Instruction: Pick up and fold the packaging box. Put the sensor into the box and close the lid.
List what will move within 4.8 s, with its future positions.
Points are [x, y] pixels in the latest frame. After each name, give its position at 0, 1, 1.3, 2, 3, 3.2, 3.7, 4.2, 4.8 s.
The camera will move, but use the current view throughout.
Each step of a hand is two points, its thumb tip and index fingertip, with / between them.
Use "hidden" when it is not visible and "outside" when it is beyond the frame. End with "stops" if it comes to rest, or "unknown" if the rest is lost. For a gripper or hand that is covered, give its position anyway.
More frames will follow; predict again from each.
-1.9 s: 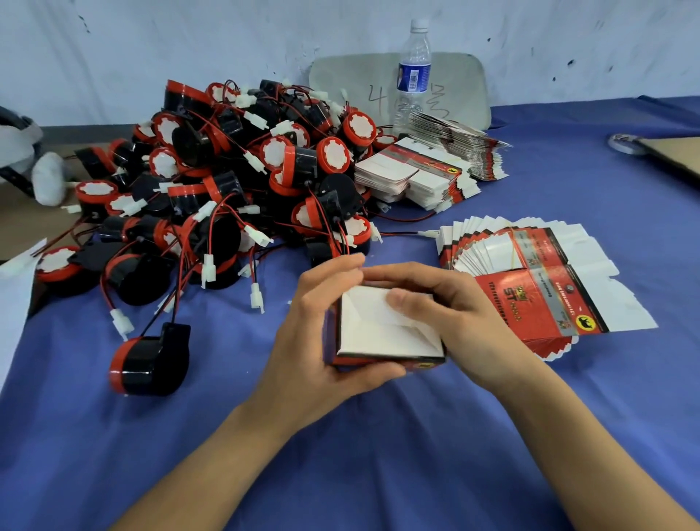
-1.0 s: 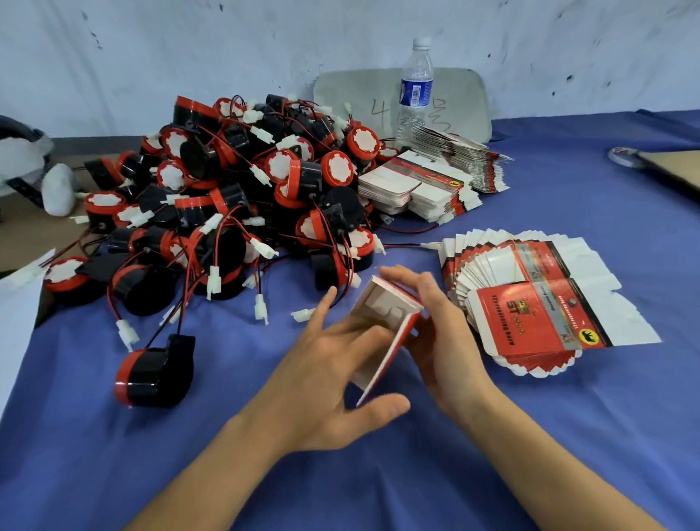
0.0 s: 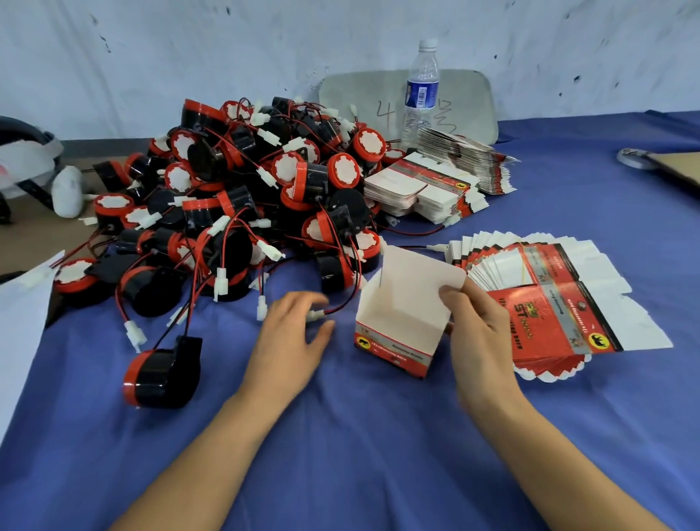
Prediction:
red and white packaging box: [402, 323] [438, 312] [438, 312] [438, 312] [389, 321] [396, 312] [389, 313] [394, 314] [398, 322]
red and black wired sensor: [312, 181] [419, 374] [439, 387] [428, 369] [395, 313] [404, 311] [393, 327] [392, 332] [389, 331]
left hand: [326, 317]/[326, 297] [440, 401]/[420, 298] [448, 446]/[436, 306] [441, 407]/[425, 321] [367, 320]/[369, 300] [383, 331]/[375, 289] [402, 353]/[363, 275] [406, 351]/[386, 279] [393, 341]/[384, 320]
right hand: [441, 291]/[431, 299] [519, 254]/[449, 262] [514, 251]/[463, 251] [493, 256]/[454, 271] [377, 332]/[386, 289] [381, 328]/[391, 288] [380, 342]/[377, 309] [404, 341]/[376, 322] [422, 296]/[427, 298]

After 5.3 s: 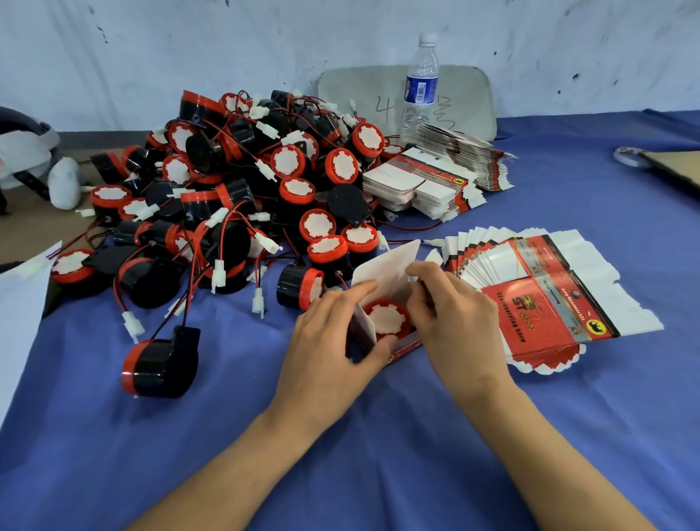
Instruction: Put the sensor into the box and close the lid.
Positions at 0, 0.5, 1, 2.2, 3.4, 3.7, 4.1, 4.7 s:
red and white packaging box: [387, 312] [396, 312] [400, 314] [390, 311] [395, 336] [396, 329] [407, 327] [416, 336]
left hand: [391, 339]/[375, 282] [395, 339]/[378, 282] [398, 344]/[385, 282] [388, 324]/[374, 261] [362, 322]/[396, 296] [383, 334]/[413, 309] [407, 350]/[421, 314] [416, 350]/[414, 347]
right hand: [418, 286]/[411, 271] [425, 276]/[421, 240] [426, 277]/[426, 268] [422, 282]/[417, 255] [403, 289]/[381, 287] [404, 286]/[388, 275] [419, 281]/[410, 263] [401, 297]/[403, 239]

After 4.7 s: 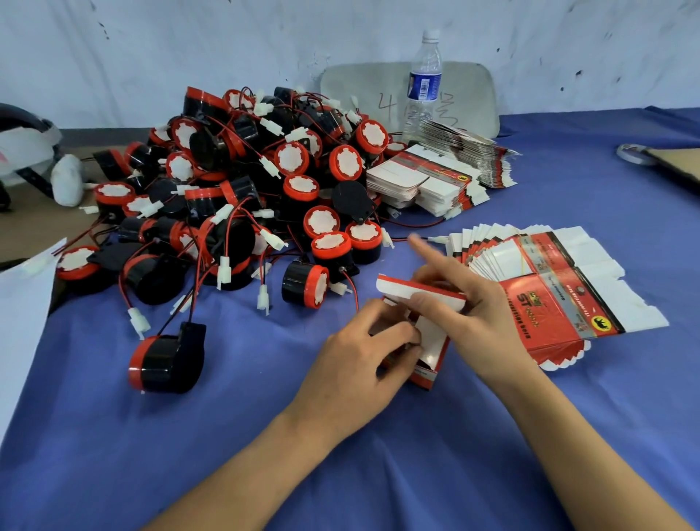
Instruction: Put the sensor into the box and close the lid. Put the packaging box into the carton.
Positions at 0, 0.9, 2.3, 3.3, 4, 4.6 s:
red and white packaging box: [421, 332] [393, 335] [393, 313] [400, 312] outside hidden
left hand: [422, 346]/[420, 343] [386, 327]/[366, 314] [367, 318]/[367, 314] [368, 319]/[377, 294] [322, 284]/[308, 259] [319, 284]/[306, 258]
right hand: [407, 294]/[409, 235] [382, 324]/[360, 292] [371, 335]/[362, 277] [388, 330]/[389, 286] outside outside

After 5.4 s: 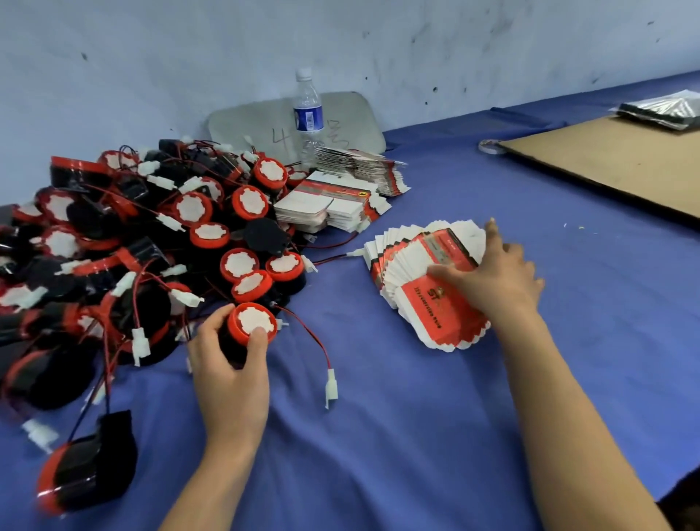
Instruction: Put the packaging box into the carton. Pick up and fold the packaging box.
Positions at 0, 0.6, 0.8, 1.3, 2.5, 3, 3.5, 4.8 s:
red and white packaging box: [459, 296] [461, 295] [462, 293] [461, 294] [336, 301] [349, 353] [348, 344] hidden
left hand: [261, 325]/[238, 304] [261, 328]/[242, 304] [262, 328]/[244, 305] [262, 329]/[241, 303] [327, 354]/[322, 329] [403, 437]/[357, 320] [375, 409]/[268, 282] unknown
right hand: [427, 263]/[491, 218] [462, 252]/[492, 235] [469, 251]/[491, 237] [433, 297]/[480, 250] [370, 260]/[381, 280] [333, 298]/[307, 333] [341, 316]/[320, 351] unknown

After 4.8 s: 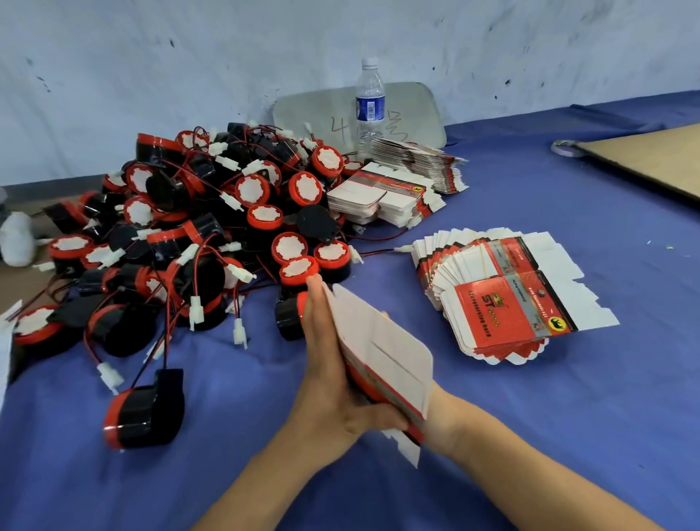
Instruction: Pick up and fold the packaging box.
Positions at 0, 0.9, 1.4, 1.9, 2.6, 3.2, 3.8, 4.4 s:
red and white packaging box: hidden [376, 314] [391, 324] [341, 319] [357, 316] [371, 298] [378, 314] [363, 350]

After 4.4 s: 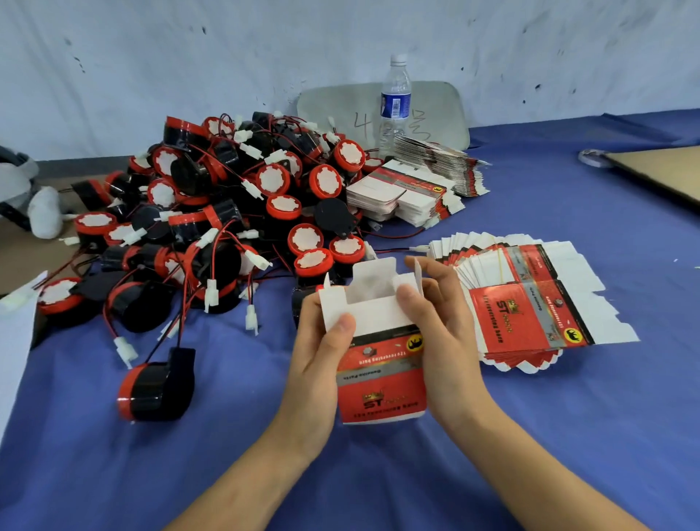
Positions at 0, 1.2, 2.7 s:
red and white packaging box: [375, 345] [372, 351] [368, 377]
left hand: [355, 317]/[360, 292] [335, 316]/[339, 268] [336, 296]/[337, 257]
right hand: [396, 289]/[399, 267] [396, 296]/[388, 317] [371, 329]/[337, 299]

